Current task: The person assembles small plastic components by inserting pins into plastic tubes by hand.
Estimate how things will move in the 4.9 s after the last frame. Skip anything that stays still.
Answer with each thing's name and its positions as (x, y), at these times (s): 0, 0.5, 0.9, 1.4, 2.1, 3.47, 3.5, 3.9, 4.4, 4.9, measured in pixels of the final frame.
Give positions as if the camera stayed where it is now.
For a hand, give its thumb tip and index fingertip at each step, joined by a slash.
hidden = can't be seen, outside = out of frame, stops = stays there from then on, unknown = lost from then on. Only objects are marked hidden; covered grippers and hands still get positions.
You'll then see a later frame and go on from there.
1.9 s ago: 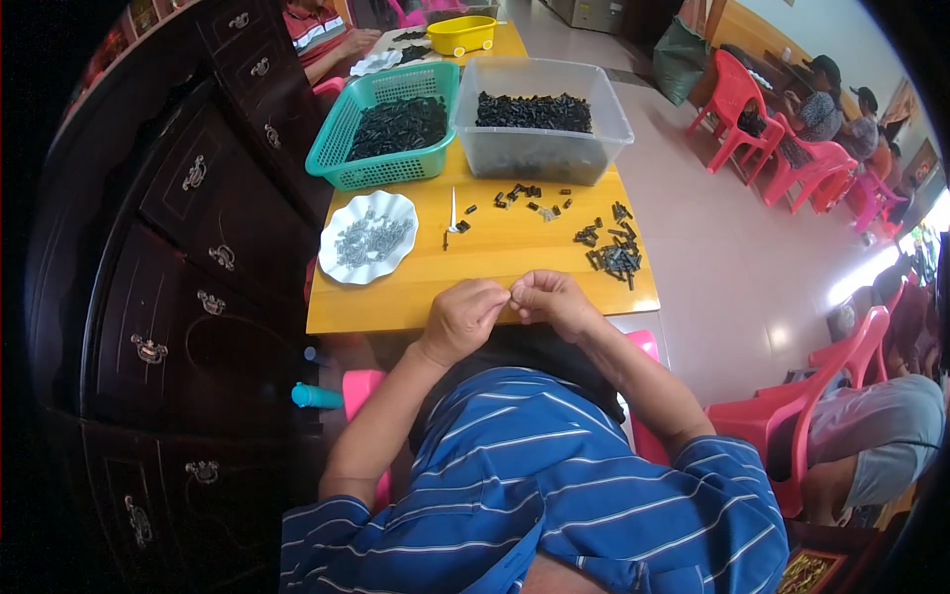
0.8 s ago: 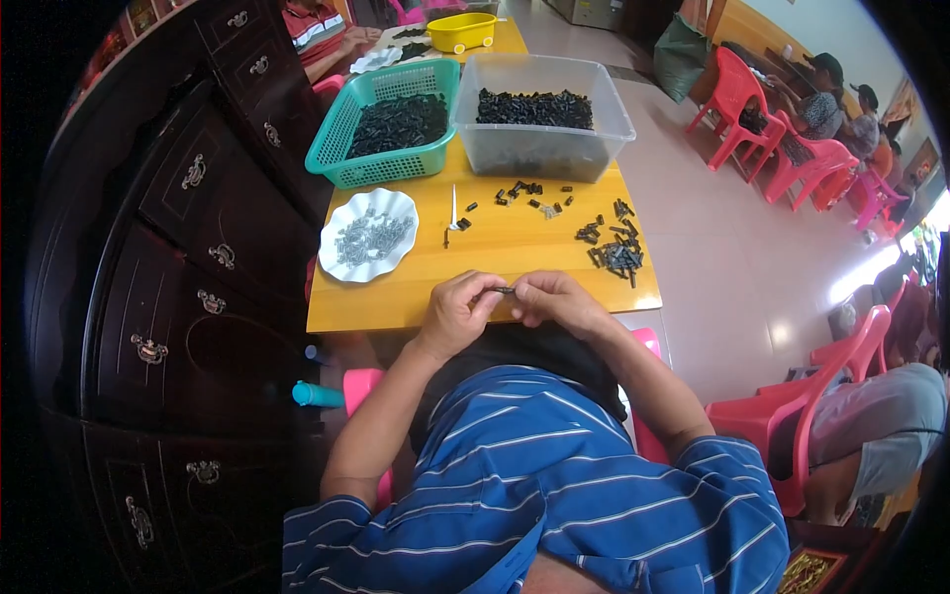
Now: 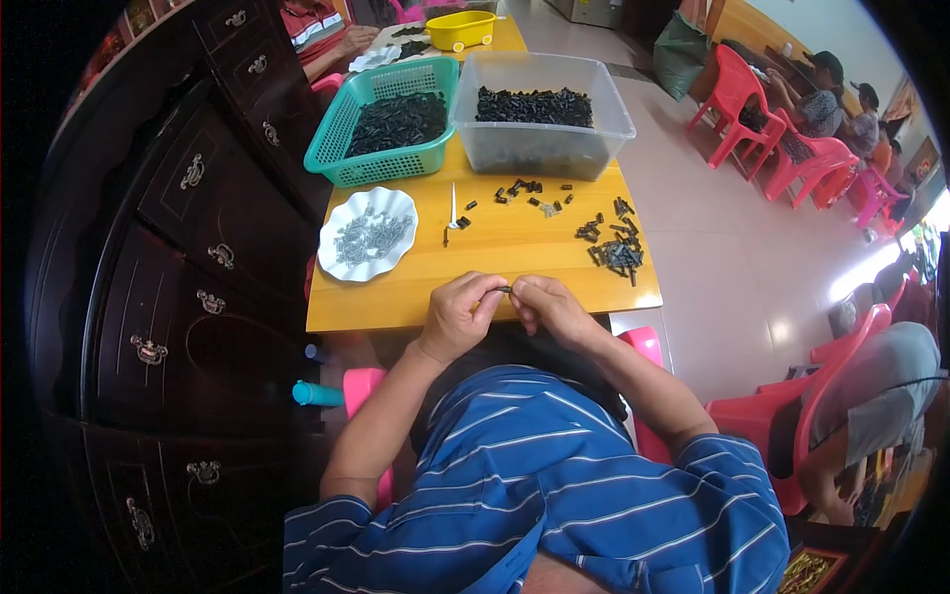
left hand: (497, 293)/(500, 282) (497, 296)/(502, 286) (507, 298)/(502, 269) (507, 300)/(506, 278) (504, 300)/(506, 285) (503, 304)/(507, 278) (505, 305)/(508, 276) (507, 305)/(503, 273) (506, 302)/(507, 292) (511, 310)/(512, 300)
right hand: (517, 284)/(518, 307) (516, 289)/(506, 308) (509, 287)/(497, 302) (509, 286)/(500, 300) (508, 290)/(502, 306) (504, 291)/(494, 304) (504, 290)/(494, 303) (517, 276)/(509, 288) (503, 250)/(504, 244) (402, 126)/(407, 121)

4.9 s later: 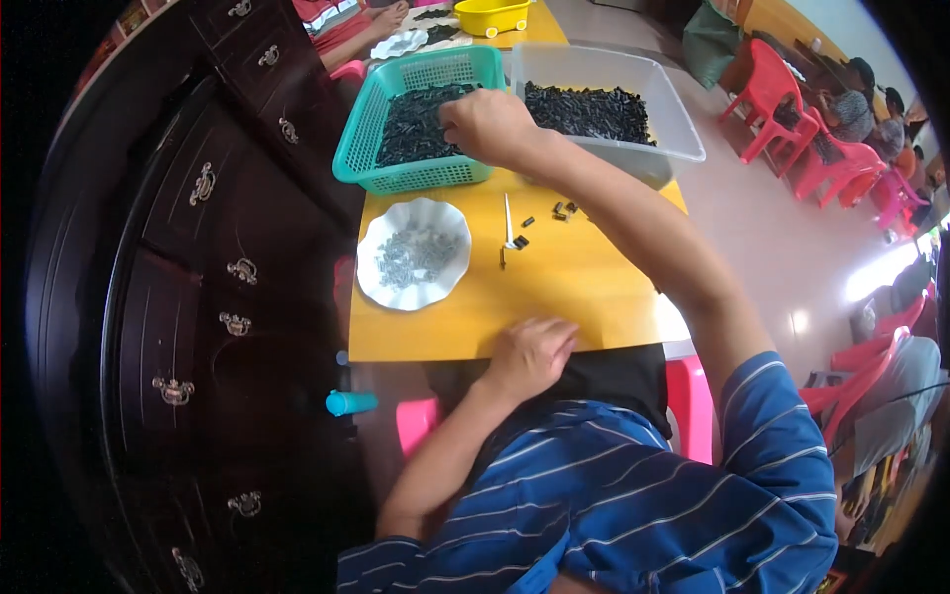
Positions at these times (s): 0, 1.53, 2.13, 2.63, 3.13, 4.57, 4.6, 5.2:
right hand: (449, 132)/(453, 126) (807, 144)/(834, 167) unknown

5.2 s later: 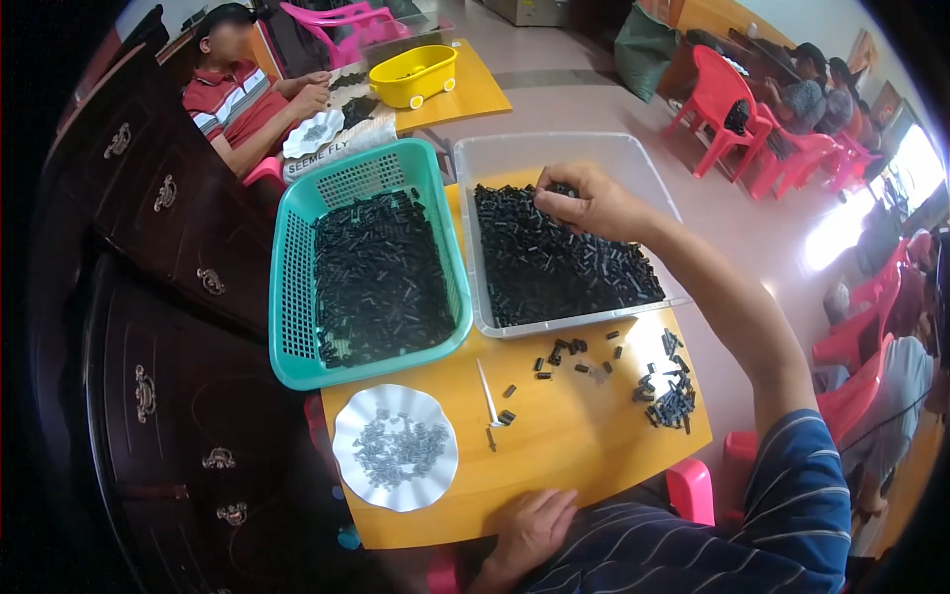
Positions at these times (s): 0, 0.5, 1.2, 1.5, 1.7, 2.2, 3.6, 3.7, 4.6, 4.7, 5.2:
handful of black plastic tubes: (561, 192) (561, 203) (554, 446) (547, 430) (543, 427) (546, 415) (563, 385) (562, 384) (548, 385) stops
left hand: (573, 508)/(573, 493) (574, 509)/(573, 494) (572, 494)/(531, 455) (574, 457)/(535, 411) (568, 452)/(530, 406) (566, 442)/(535, 401) (572, 415)/(565, 377) (572, 412)/(566, 374) (544, 451)/(524, 422) (542, 451)/(524, 426) (539, 452)/(531, 437)
right hand: (536, 202)/(542, 205) (541, 215)/(549, 208) (540, 449)/(551, 436) (545, 428)/(545, 411) (548, 423)/(543, 402) (554, 425)/(552, 400) (592, 428)/(593, 423) (592, 428)/(593, 422) (672, 502)/(675, 498) (715, 590)/outside unknown

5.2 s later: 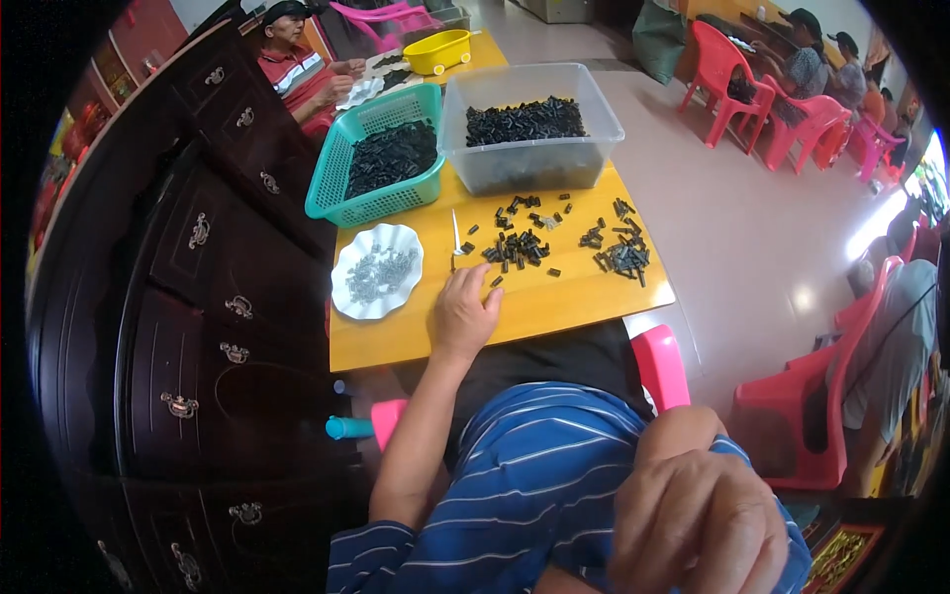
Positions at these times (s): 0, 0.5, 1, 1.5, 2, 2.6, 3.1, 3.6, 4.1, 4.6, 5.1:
small black plastic tube: (554, 272) (554, 272) (554, 272) (554, 272) (554, 272) hidden hidden hidden hidden hidden (592, 276)
left hand: (496, 291)/(487, 268) (497, 290)/(489, 277) (496, 291)/(489, 279) (494, 293)/(487, 279) (497, 290)/(491, 276) (509, 271)/(505, 255) (554, 222)/(551, 223) (554, 220)/(549, 218) (546, 218)/(544, 219) (555, 217)/(550, 217) (583, 272)/(584, 264)
right hand: outside outside outside (618, 527)/(602, 528) (566, 292)/(569, 276) (559, 273)/(568, 270) (593, 288)/(594, 283) (591, 285)/(591, 280) (593, 286)/(592, 280) (594, 279)/(589, 279) (604, 274)/(596, 270)

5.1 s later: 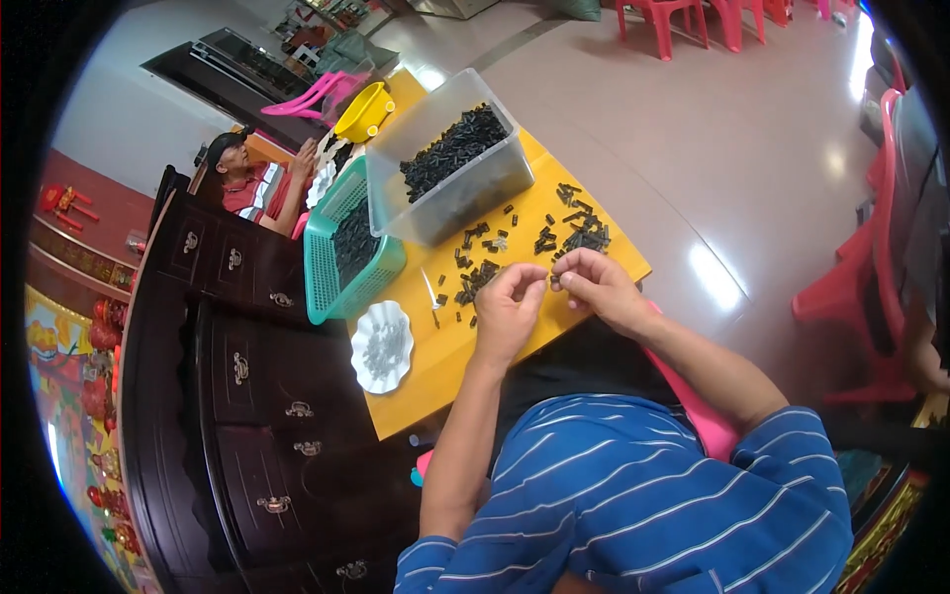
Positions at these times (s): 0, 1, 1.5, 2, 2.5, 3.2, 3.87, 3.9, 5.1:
small black plastic tube: (555, 281) (561, 281) (549, 279) (552, 295) (542, 337) (543, 321) (535, 329) (536, 329) (535, 320)
left hand: (541, 283)/(540, 274) (558, 304)/(550, 293) (540, 295)/(532, 284) (544, 299)/(533, 284) (521, 340)/(518, 321) (454, 318)/(449, 314) (528, 333)/(531, 328) (528, 334)/(531, 328) (539, 326)/(528, 305)
right hand: (563, 276)/(556, 273) (569, 270)/(570, 277) (559, 281)/(551, 279) (559, 294)/(557, 293) (547, 331)/(547, 336) (550, 316)/(546, 318) (546, 322)/(545, 322) (546, 323)/(545, 323) (544, 310)/(538, 319)

